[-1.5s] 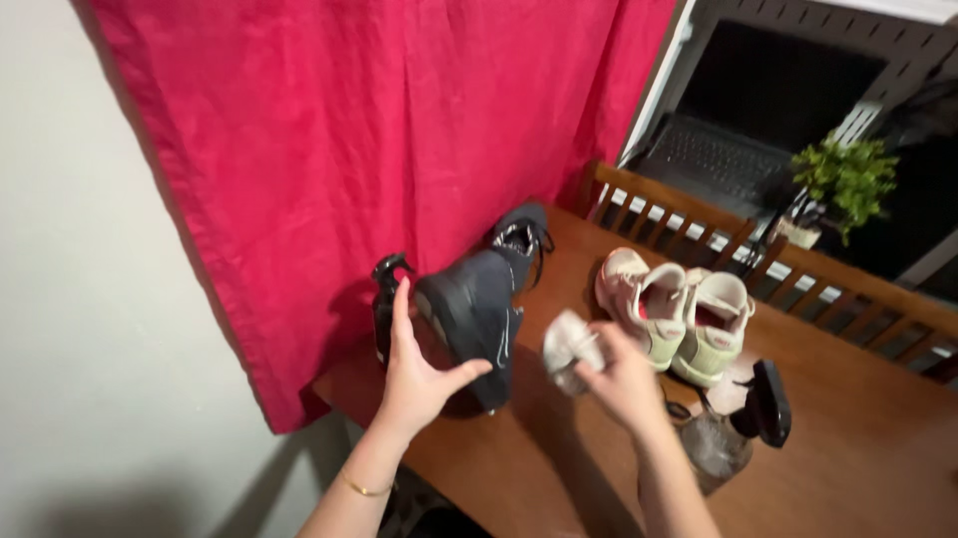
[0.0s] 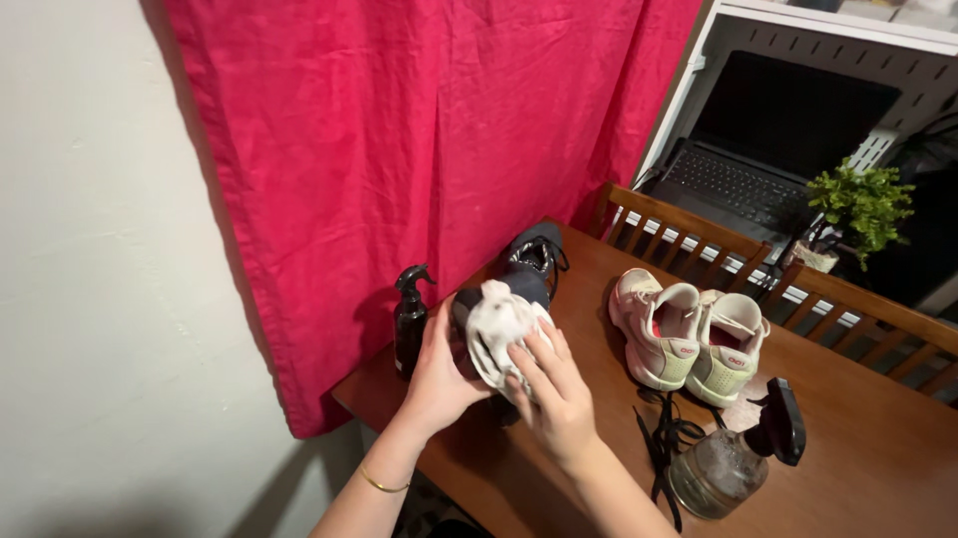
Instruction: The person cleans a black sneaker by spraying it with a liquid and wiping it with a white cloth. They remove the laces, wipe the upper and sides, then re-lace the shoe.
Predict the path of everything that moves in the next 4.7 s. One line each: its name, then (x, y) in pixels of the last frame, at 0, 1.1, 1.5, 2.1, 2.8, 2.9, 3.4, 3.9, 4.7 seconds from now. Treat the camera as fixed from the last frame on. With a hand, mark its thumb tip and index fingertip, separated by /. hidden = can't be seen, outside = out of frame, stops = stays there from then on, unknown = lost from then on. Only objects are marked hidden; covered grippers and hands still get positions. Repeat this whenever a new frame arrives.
black unlaced sneaker: (501, 306) (509, 325) (611, 325) (591, 328) (594, 335) (596, 336) (604, 346) (605, 346) (598, 338)
white cloth: (504, 332) (541, 359) (606, 436) (624, 456) stops
clear spray bottle with black trigger: (733, 459) (733, 459) (733, 459) (733, 459) (685, 448) (685, 444) (685, 444) (708, 439) (701, 403)
left hand: (507, 382)/(456, 294) (532, 387)/(474, 296) (612, 379)/(568, 286) (597, 374)/(551, 304) (585, 388)/(564, 319) (585, 388)/(565, 321) (586, 386)/(580, 333) (596, 393)/(574, 325) (600, 391)/(553, 314)
right hand: (511, 373)/(513, 351) (558, 396)/(566, 361) (622, 458)/(633, 433) (735, 458)/(797, 440) (666, 443)/(656, 390) (660, 441)/(652, 390) (666, 445)/(658, 408) (716, 435)/(716, 387) (773, 488)/(831, 460)

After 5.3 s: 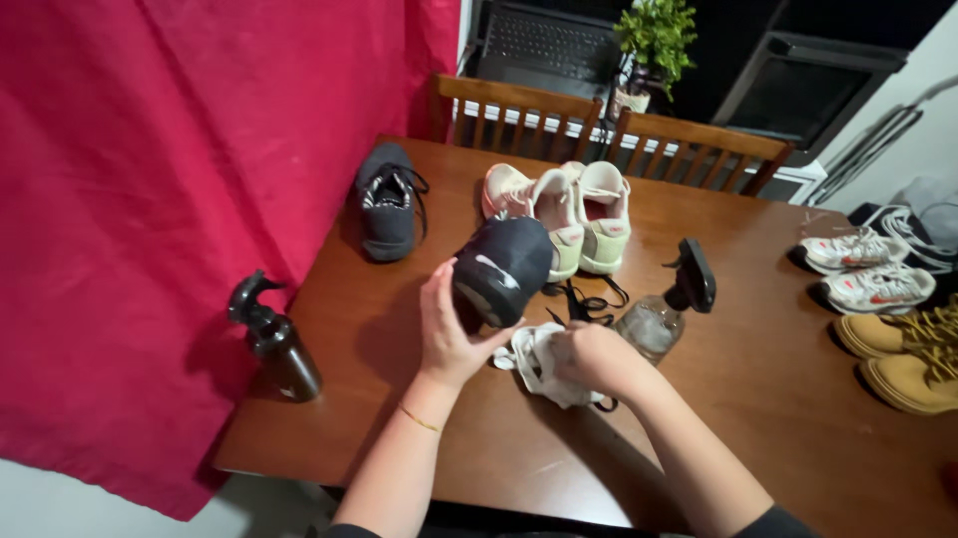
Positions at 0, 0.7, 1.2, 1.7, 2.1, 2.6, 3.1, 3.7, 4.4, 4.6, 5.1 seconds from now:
black unlaced sneaker: (501, 269) (505, 276) (470, 268) (499, 261) (482, 253) (471, 303) (434, 237) (445, 249) (449, 253) (442, 248) (398, 246)
white cloth: (545, 365) (584, 258) (487, 263) (524, 286) (545, 269) (470, 251) (476, 268) (493, 285) (492, 282) (497, 279) (532, 240)
left hand: (520, 321)/(447, 263) (518, 324)/(460, 268) (513, 329)/(476, 272) (511, 316)/(451, 259) (506, 306)/(422, 252) (509, 307)/(482, 258) (460, 280)/(395, 242) (474, 292)/(400, 242) (470, 285)/(411, 254) (461, 282)/(406, 251) (364, 269)/(334, 254)
right hand: (564, 370)/(557, 351) (621, 263)/(598, 238) (477, 302)/(472, 269) (521, 325)/(519, 301) (556, 291)/(558, 261) (462, 278)/(461, 256) (482, 301)/(480, 272) (496, 309)/(491, 286) (480, 319)/(479, 296) (493, 318)/(486, 293) (533, 252)/(535, 231)

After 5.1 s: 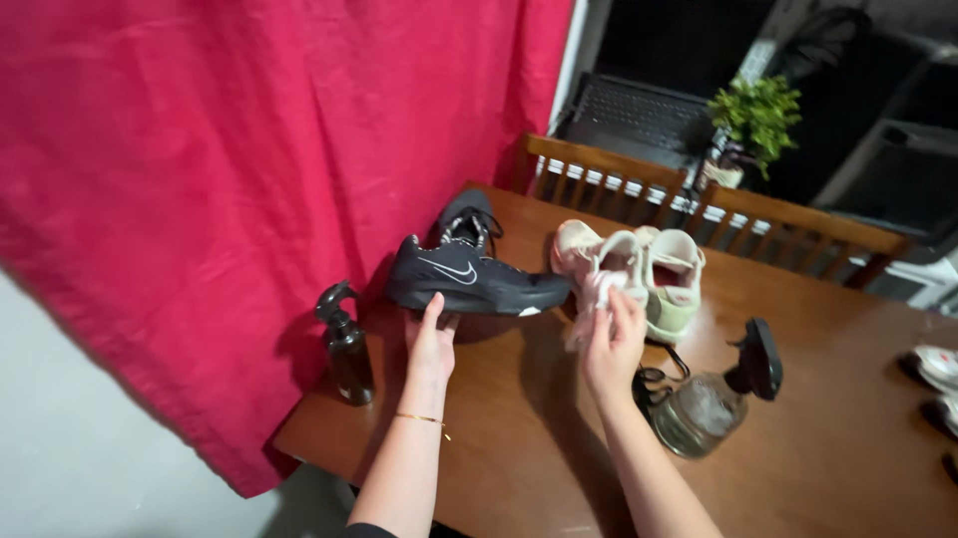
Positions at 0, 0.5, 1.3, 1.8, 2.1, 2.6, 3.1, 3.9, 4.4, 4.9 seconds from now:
black unlaced sneaker: (473, 282) (447, 282) (477, 292) (487, 297) (466, 292) (471, 296) (486, 295) (468, 295) stops
white cloth: (600, 299) (489, 306) (532, 305) (458, 328) (494, 318) (537, 302) (472, 330) (526, 312) (508, 310) (535, 308)
left hand: (439, 298)/(417, 280) (440, 303)/(409, 292) (419, 300)/(410, 297) (403, 307)/(431, 295) (389, 310)/(414, 291) (388, 315)/(411, 292) (404, 318)/(442, 300) (386, 314)/(407, 288) (388, 315)/(411, 290) (405, 307)/(425, 286)
right hand: (600, 311)/(605, 291) (498, 345)/(488, 312) (523, 334)/(536, 304) (463, 370)/(453, 335) (501, 348)/(494, 317) (535, 337)/(540, 299) (477, 369)/(462, 335) (539, 337)/(541, 300) (512, 349)/(504, 320) (535, 336)/(539, 301)

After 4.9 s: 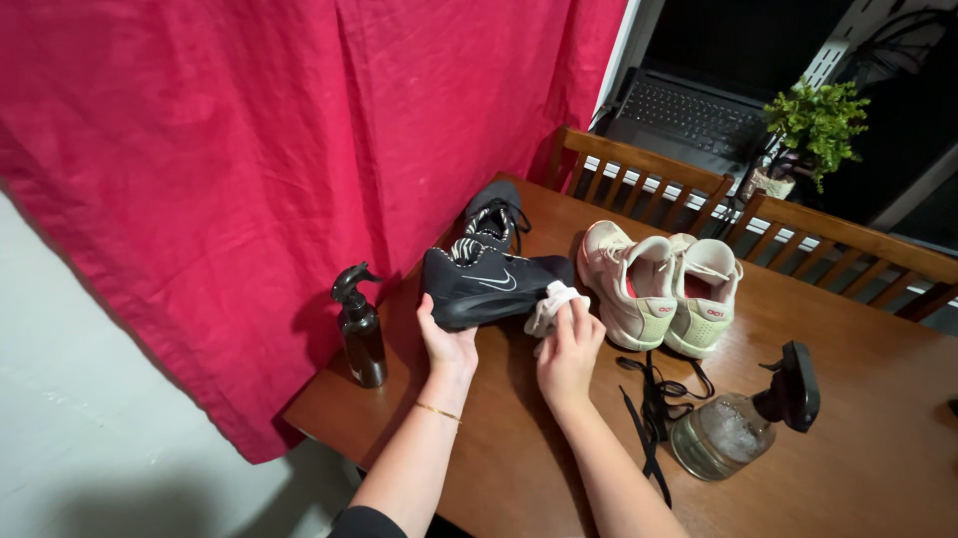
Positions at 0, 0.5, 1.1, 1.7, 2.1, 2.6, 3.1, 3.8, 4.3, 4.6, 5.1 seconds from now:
black unlaced sneaker: (494, 287) (512, 293) (515, 295) (521, 305) (516, 292) (495, 311) (479, 308) (490, 350) (492, 347) (492, 346) (484, 344)
white cloth: (554, 308) (485, 324) (636, 302) (616, 334) (581, 367) (564, 354) (524, 367) (527, 265) (513, 324) (546, 288) (511, 331)
left hand: (423, 296)/(444, 277) (445, 303)/(454, 298) (415, 293)/(450, 267) (403, 292)/(453, 267) (434, 280)/(461, 273) (438, 287)/(464, 281) (447, 291)/(477, 286) (465, 301)/(504, 306) (460, 301)/(501, 303) (464, 300)/(507, 304) (459, 295)/(501, 297)
right hand: (552, 337)/(558, 301) (490, 365)/(481, 334) (655, 290)/(663, 270) (594, 342)/(610, 285) (570, 353)/(599, 320) (517, 391)/(569, 351) (506, 403)/(526, 365) (518, 299)/(507, 268) (514, 364)/(505, 338) (547, 316)/(544, 279) (519, 361)/(506, 328)

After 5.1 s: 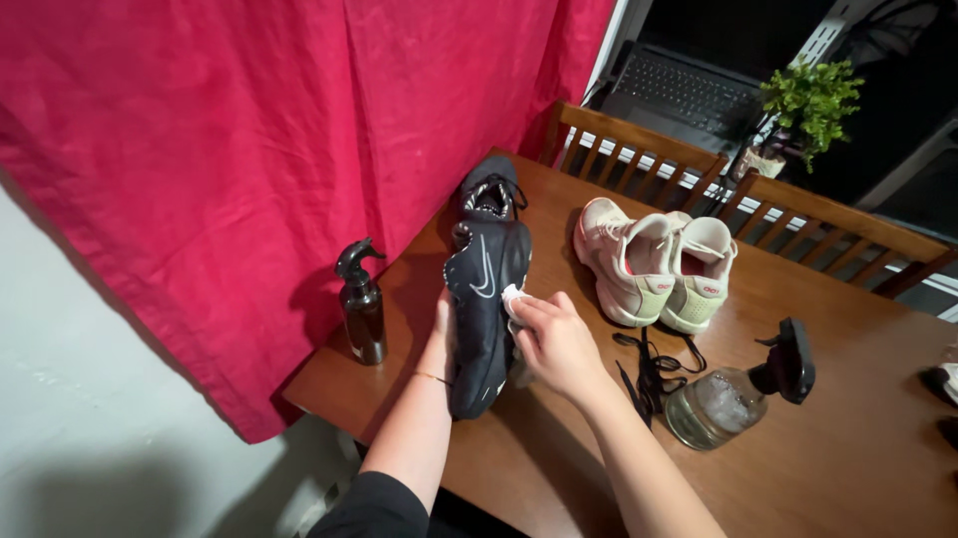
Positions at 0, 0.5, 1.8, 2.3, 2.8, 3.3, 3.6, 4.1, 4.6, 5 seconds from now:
black unlaced sneaker: (484, 317) (487, 314) (511, 318) (502, 335) (493, 345) (501, 340) (495, 344) (505, 342) stops
white cloth: (515, 303) (520, 338) (555, 388) (575, 367) (580, 381) stops
black shoelace: (651, 377) (651, 377) (651, 377) (651, 377) (651, 377) (651, 377) (651, 377) (699, 368) (664, 367) (664, 385)
left hand: (459, 268)/(501, 270) (460, 262)/(510, 277) (492, 281)/(494, 268) (501, 295)/(455, 280) (507, 300)/(498, 287) (520, 266)/(517, 260) (513, 270)/(512, 268) (508, 264)/(497, 244) (470, 309)/(463, 297) (508, 350)/(508, 338)
right hand: (523, 333)/(510, 301) (517, 382)/(508, 355) (561, 387)/(569, 343) (562, 401)/(550, 351) (508, 443)/(531, 369) (514, 434)/(519, 384) (520, 434)/(516, 390) (624, 365)/(628, 346) (634, 364)/(639, 362) (546, 358)/(540, 337)

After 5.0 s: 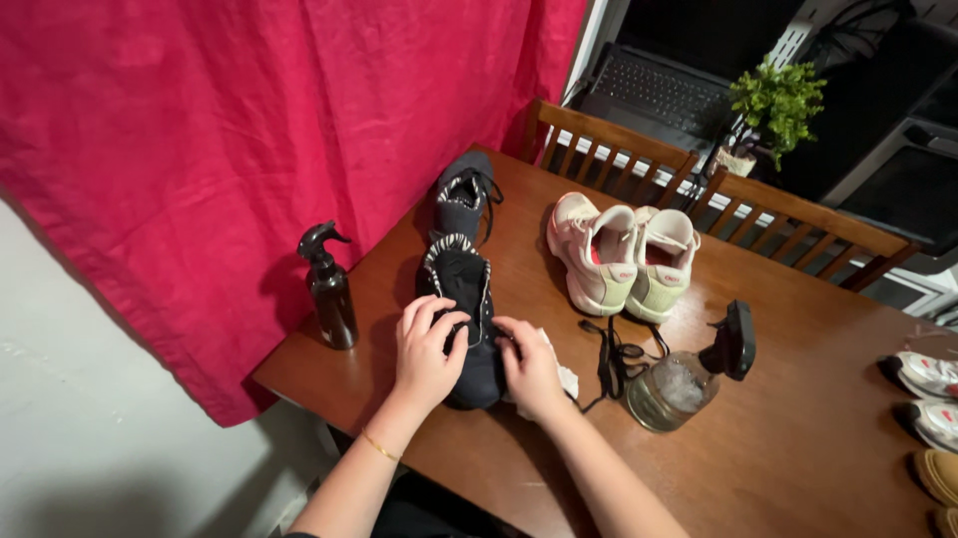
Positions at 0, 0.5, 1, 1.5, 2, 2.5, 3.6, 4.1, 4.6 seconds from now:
black laced sneaker: (464, 194) (474, 182) (491, 211) (501, 218) (519, 259) stops
black shoelace: (612, 363) (616, 358) (620, 358) (621, 360) (616, 360) (616, 359) (618, 355) (581, 343) (617, 370)
left hand: (464, 331)/(464, 320) (478, 204)/(464, 197) (442, 228)/(440, 208) (445, 183)/(446, 185) (475, 199)/(483, 202) (468, 246)/(470, 229) (408, 328)/(407, 324) (368, 303)/(362, 299) (455, 343)/(457, 333)
right hand: (504, 341)/(499, 321) (516, 342)/(511, 321) (519, 336)/(515, 317) (520, 341)/(514, 322) (509, 353)/(502, 333) (502, 351)/(498, 329) (553, 381)/(548, 357) (610, 357)/(612, 330) (466, 347)/(461, 338)

